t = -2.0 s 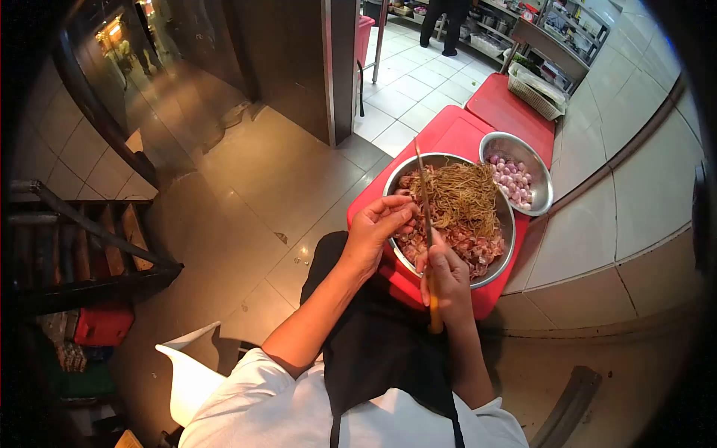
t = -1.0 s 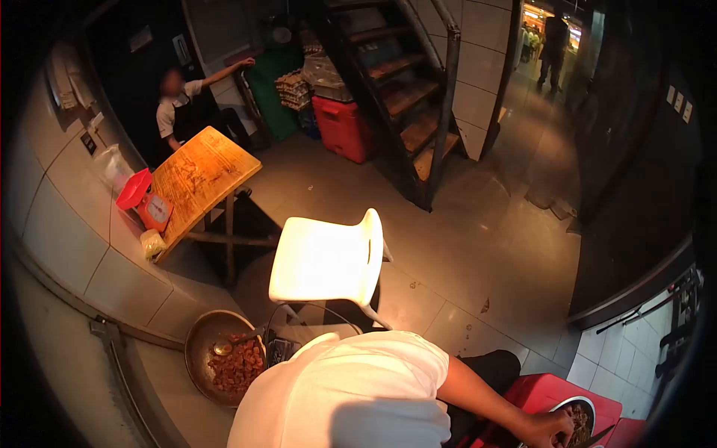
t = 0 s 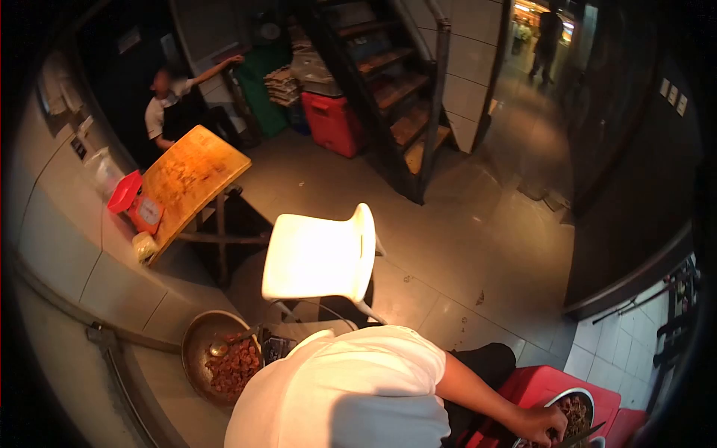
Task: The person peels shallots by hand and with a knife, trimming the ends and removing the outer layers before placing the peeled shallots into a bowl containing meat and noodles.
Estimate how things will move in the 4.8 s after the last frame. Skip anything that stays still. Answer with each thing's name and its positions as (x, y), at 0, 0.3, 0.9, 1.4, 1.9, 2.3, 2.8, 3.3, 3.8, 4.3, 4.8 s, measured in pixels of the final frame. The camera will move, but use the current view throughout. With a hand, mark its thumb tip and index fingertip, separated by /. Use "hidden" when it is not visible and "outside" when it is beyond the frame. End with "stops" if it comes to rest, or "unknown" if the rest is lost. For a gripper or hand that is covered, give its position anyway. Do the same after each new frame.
long knife with yellow handle: (581, 436) outside outside outside outside outside outside (550, 447) outside (552, 446) outside
left hand: (547, 445)/(555, 439) outside/(556, 445) (559, 445)/(566, 442) (557, 442)/(564, 438) (563, 440)/(569, 437) (560, 439)/(569, 435) (561, 440)/(564, 440) (558, 439)/(561, 439) (562, 438)/(565, 440) stops
right hand: outside outside outside outside outside outside outside outside/(555, 447) outside outside/(555, 446) outside/(562, 447)

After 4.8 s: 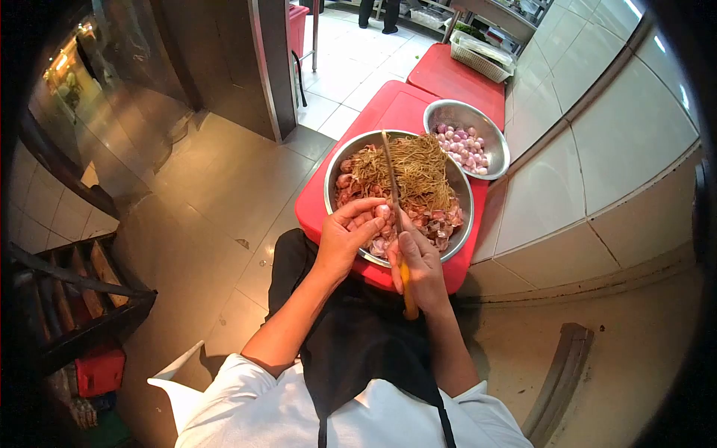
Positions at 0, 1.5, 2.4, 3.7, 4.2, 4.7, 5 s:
long knife with yellow handle: (399, 226) (381, 222) (382, 222) (408, 217) (406, 226) (386, 220) (383, 219)
right hand: (402, 235)/(396, 208) (385, 244)/(388, 216) (391, 246)/(393, 216) (415, 227)/(404, 207) (411, 233)/(409, 209) (393, 245)/(392, 214) (391, 243)/(391, 214)

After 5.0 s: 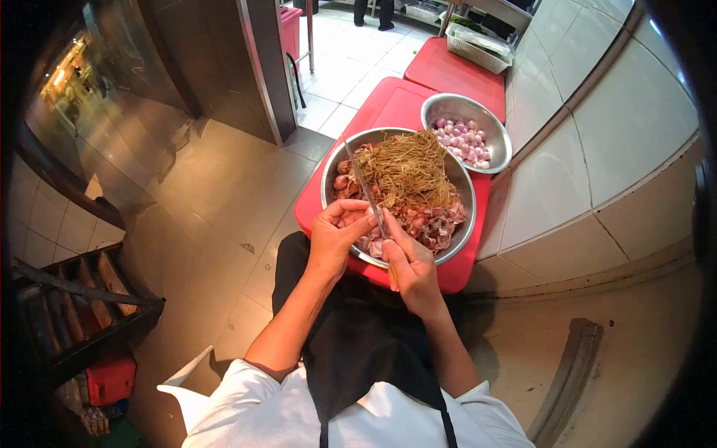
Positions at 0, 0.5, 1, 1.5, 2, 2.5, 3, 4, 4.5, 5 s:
long knife with yellow handle: (379, 221) (392, 221) (387, 223) (410, 219) (394, 224) (390, 228) (395, 227) (394, 229) stops
left hand: (371, 216)/(368, 205) (370, 214)/(373, 204) (373, 215)/(375, 204) (365, 215)/(374, 203) (367, 210)/(375, 204) (373, 220)/(381, 214) (377, 219)/(381, 208) (375, 217)/(379, 199) (381, 225)/(379, 204) (378, 224)/(377, 204)
right hand: (388, 245)/(387, 215) (408, 232)/(383, 241) (403, 233)/(380, 223) (425, 224)/(398, 221) (401, 246)/(406, 212) (397, 251)/(395, 224) (403, 242)/(391, 219) (401, 243)/(398, 217) (397, 245)/(392, 218) (395, 248)/(393, 219)

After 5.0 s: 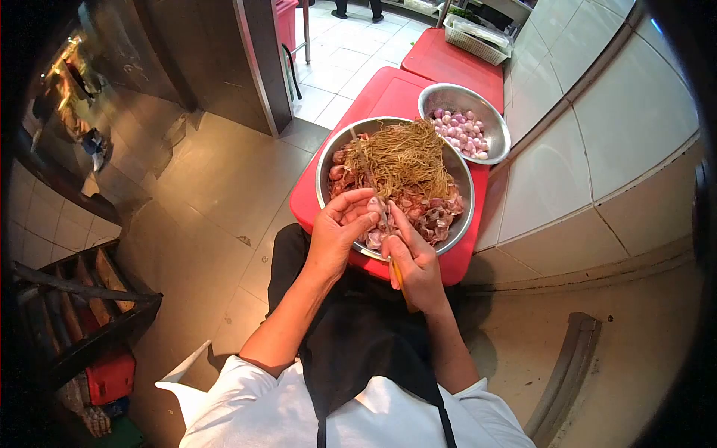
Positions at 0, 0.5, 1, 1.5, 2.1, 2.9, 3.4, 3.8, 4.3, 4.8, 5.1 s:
long knife with yellow handle: (389, 224) (392, 220) (379, 220) (385, 222) (387, 218) (418, 203) (415, 220) (418, 227) (401, 217) (399, 219) (399, 212)
small pink shallot: (375, 206) (377, 211) (371, 207) (372, 209) (375, 203) (371, 207) (376, 202) (360, 198) (373, 195) (393, 204) (389, 209)
left hand: (375, 215)/(373, 195) (376, 221)/(374, 198) (372, 218)/(371, 196) (371, 213)/(374, 198) (369, 205)/(377, 200) (369, 210)/(377, 198) (372, 206)/(378, 197) (360, 200)/(365, 185) (372, 202)/(371, 179) (391, 211)/(389, 190) (385, 216)/(385, 196)
right hand: (392, 240)/(389, 210) (396, 235)/(390, 209) (385, 243)/(386, 209) (389, 235)/(383, 210) (390, 233)/(388, 210) (427, 208)/(428, 185) (424, 213)/(411, 219) (422, 221)/(419, 202) (405, 240)/(411, 207) (402, 242)/(411, 204) (402, 235)/(404, 207)

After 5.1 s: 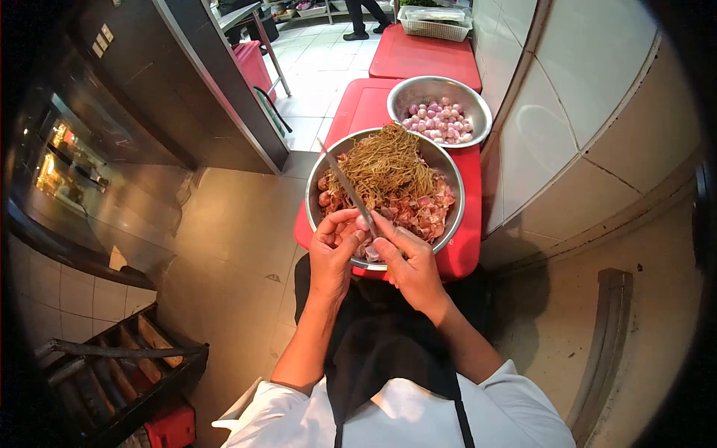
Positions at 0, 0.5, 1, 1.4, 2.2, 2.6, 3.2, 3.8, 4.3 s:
long knife with yellow handle: (371, 224) (366, 227) (421, 223) (441, 229) (413, 218) (391, 222) (350, 231) (351, 238) (361, 219)
small pink shallot: (363, 223) (359, 221) (373, 205) (394, 117) hidden hidden hidden hidden hidden
small reddish-purple shallot: hidden hidden hidden hidden (326, 192) (322, 199) (329, 206) (323, 210) (343, 215)
left hand: (360, 231)/(357, 212) (357, 229)/(354, 209) (376, 207)/(373, 193) (393, 121)/(385, 111) (326, 200)/(327, 196) (328, 205)/(320, 193) (327, 201)/(334, 199) (325, 206)/(323, 205) (339, 216)/(338, 210)
right hand: (379, 245)/(376, 217) (375, 249)/(374, 221) (427, 225)/(412, 212) (455, 231)/(435, 239) (421, 223)/(409, 208) (395, 223)/(386, 209) (351, 229)/(345, 216) (345, 231)/(339, 230) (362, 205)/(359, 230)

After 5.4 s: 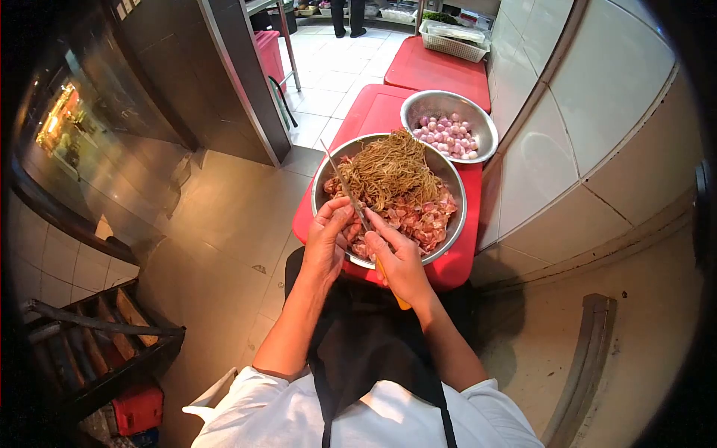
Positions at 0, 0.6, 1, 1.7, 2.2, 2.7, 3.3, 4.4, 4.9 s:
long knife with yellow handle: (365, 222) (365, 229) (371, 228) (369, 233) (372, 228) (382, 229) (403, 230) (372, 232) (371, 228)
small reddish-purple shallot: (354, 208) (355, 209) (359, 213) (358, 221) (360, 219) (362, 216) (361, 221) (366, 217) (361, 221)
left hand: (346, 208)/(347, 200) (344, 207)/(350, 198) (355, 215)/(353, 205) (360, 229)/(355, 211) (358, 224)/(355, 209) (362, 218)/(362, 204) (360, 221)/(363, 208) (356, 219)/(364, 207) (358, 226)/(361, 212)
right hand: (371, 236)/(367, 214) (374, 243)/(374, 224) (376, 243)/(376, 225) (370, 241)/(369, 224) (377, 230)/(365, 223) (398, 223)/(380, 239) (407, 230)/(400, 224) (379, 251)/(377, 225) (374, 246)/(376, 218)

